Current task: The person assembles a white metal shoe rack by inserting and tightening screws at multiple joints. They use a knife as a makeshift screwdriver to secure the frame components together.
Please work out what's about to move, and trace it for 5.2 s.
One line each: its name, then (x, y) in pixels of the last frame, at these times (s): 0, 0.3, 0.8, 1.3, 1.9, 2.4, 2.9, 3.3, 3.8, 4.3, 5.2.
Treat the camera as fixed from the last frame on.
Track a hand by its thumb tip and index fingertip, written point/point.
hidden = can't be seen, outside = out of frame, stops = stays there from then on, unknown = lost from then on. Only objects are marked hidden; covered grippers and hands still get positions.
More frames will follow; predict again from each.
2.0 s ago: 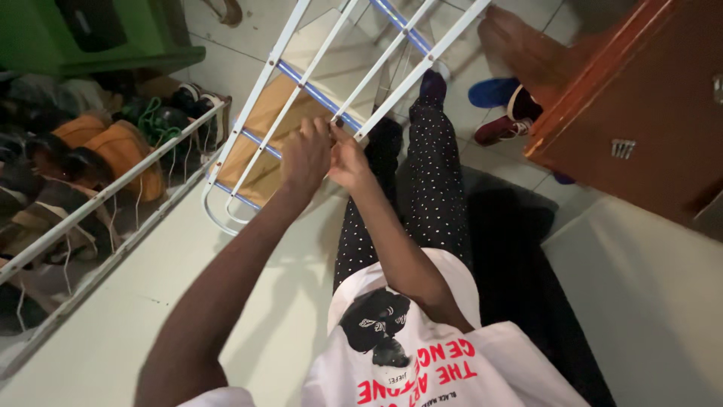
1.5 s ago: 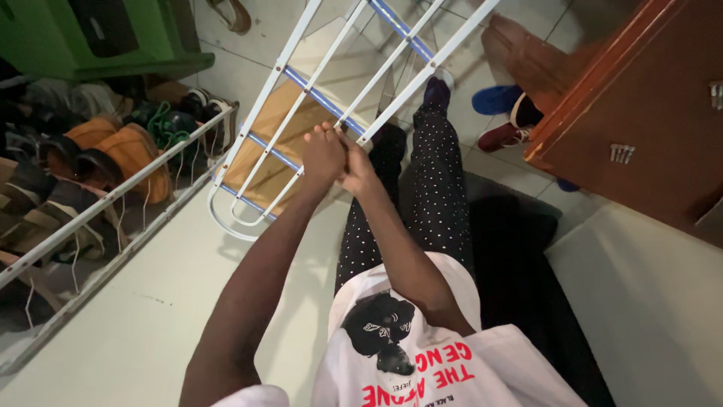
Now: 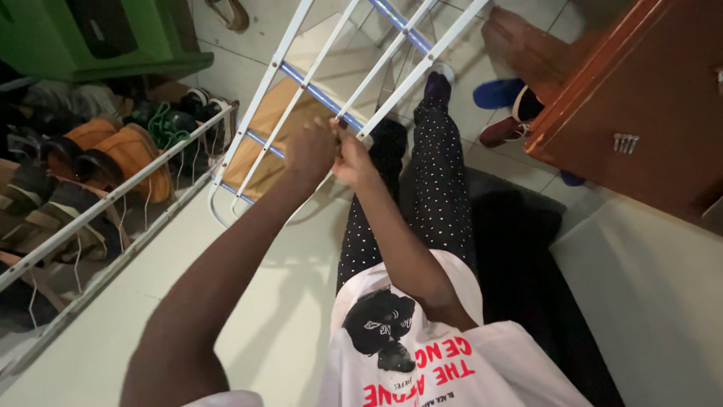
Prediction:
small screwdriver with dark red handle: hidden hidden hidden hidden hidden hidden hidden (335, 141) (338, 129) (361, 135) (400, 147)
left hand: (328, 138)/(321, 133) (330, 140)/(323, 139) (330, 139)/(321, 136) (330, 143)/(320, 138) (322, 143)/(317, 133) (333, 138)/(330, 142) (333, 144)/(323, 140) (336, 140)/(320, 136) (337, 126)/(327, 132) (338, 122)/(332, 114) (398, 148)/(396, 151)
right hand: (336, 121)/(324, 121) (340, 121)/(324, 120) (339, 118)/(333, 124) (335, 123)/(321, 122) (334, 123)/(326, 122) (339, 124)/(323, 126) (339, 129)/(322, 125) (334, 125)/(334, 132) (358, 131)/(351, 134) (357, 144)/(354, 147) (395, 156)/(394, 157)

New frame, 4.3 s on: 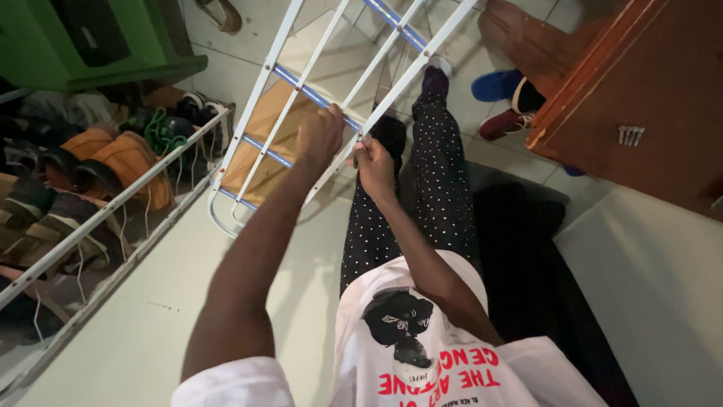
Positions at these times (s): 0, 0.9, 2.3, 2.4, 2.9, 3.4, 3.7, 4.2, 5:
small screwdriver with dark red handle: (360, 136) (400, 146) hidden hidden hidden (295, 147) (296, 128) (297, 122) hidden
small silver screw: hidden hidden (661, 130) (662, 132) hidden hidden hidden (303, 104) (306, 109)
left hand: (336, 124)/(330, 116) (399, 148)/(397, 151) (648, 127)/(651, 111) (646, 128)/(650, 113) (498, 195)/(493, 179) (299, 173)/(293, 164) (300, 135)/(294, 131) (299, 136)/(295, 132) (300, 125)/(292, 109)
right hand: (357, 145)/(354, 149) (396, 156)/(395, 157) (667, 133)/(671, 131) (669, 136)/(668, 132) (550, 195)/(522, 172) (306, 146)/(293, 154) (299, 120)/(284, 121) (305, 118)/(295, 124) (311, 112)/(302, 111)

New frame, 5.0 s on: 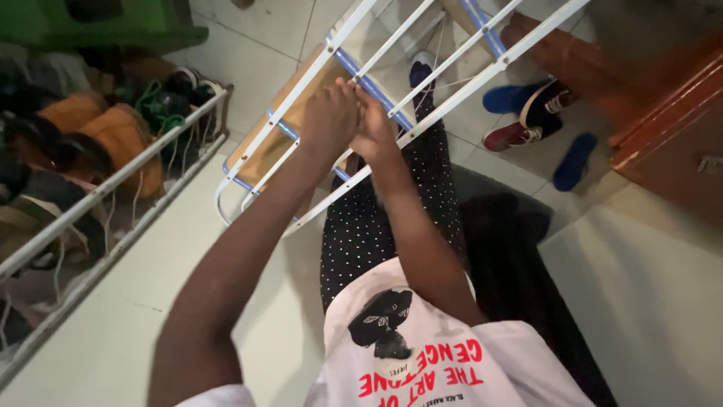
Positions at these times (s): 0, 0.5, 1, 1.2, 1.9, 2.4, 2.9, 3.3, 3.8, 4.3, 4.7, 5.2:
small screwdriver with dark red handle: hidden hidden hidden hidden hidden (597, 145) (703, 125) (644, 127) (722, 124) stops
kitchen knife with black and white handle: outside outside outside outside outside outside outside outside (335, 162) (326, 162) stops
left hand: (351, 98)/(344, 79) (350, 96)/(339, 97) (344, 89)/(329, 90) (339, 108)/(330, 84) (339, 103)/(343, 121) (563, 164)/(547, 155) (668, 144)/(657, 123) (648, 145)/(607, 127) (319, 229)/(330, 245) (304, 212)/(311, 223) (306, 207)/(310, 215) (307, 208)/(309, 222)
right hand: (359, 85)/(348, 82) (355, 89)/(336, 84) (342, 86)/(338, 85) (343, 85)/(336, 86) (342, 94)/(337, 103) (650, 201)/(656, 190) outside outside (356, 129)/(346, 143) (349, 95)/(339, 88) (349, 92)/(343, 76) (352, 94)/(345, 76)

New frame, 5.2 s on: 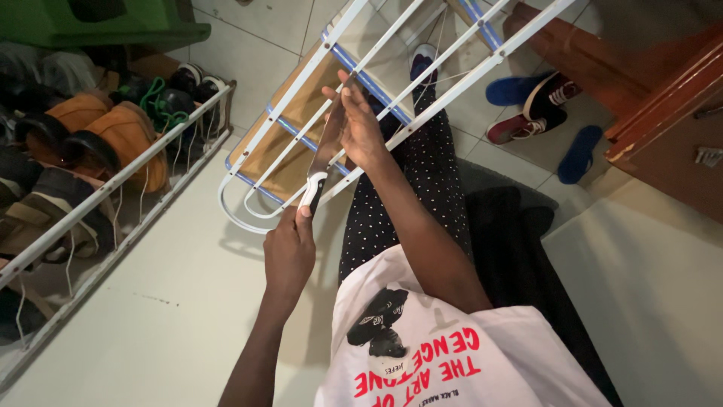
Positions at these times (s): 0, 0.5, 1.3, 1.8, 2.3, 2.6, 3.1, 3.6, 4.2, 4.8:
kitchen knife with black and white handle: (324, 156) (329, 165) (300, 153) (298, 142) (295, 147) (301, 136) (296, 134) (287, 130) (296, 135) (288, 137)
left hand: (304, 207)/(306, 220) (320, 228)/(301, 202) (286, 193)/(263, 191) (273, 167)/(262, 180) (275, 176)/(255, 189) (281, 164)/(269, 193) (274, 165)/(264, 178) (276, 165)/(257, 169) (273, 166)/(263, 172) (276, 175)/(263, 181)
right hand: (348, 91)/(341, 73) (349, 91)/(341, 88) (346, 127)/(324, 130) (323, 97)/(303, 98) (351, 100)/(314, 114) (317, 98)/(307, 98) (326, 99)/(298, 105) (329, 95)/(304, 106) (322, 96)/(301, 106) (312, 99)/(310, 117)

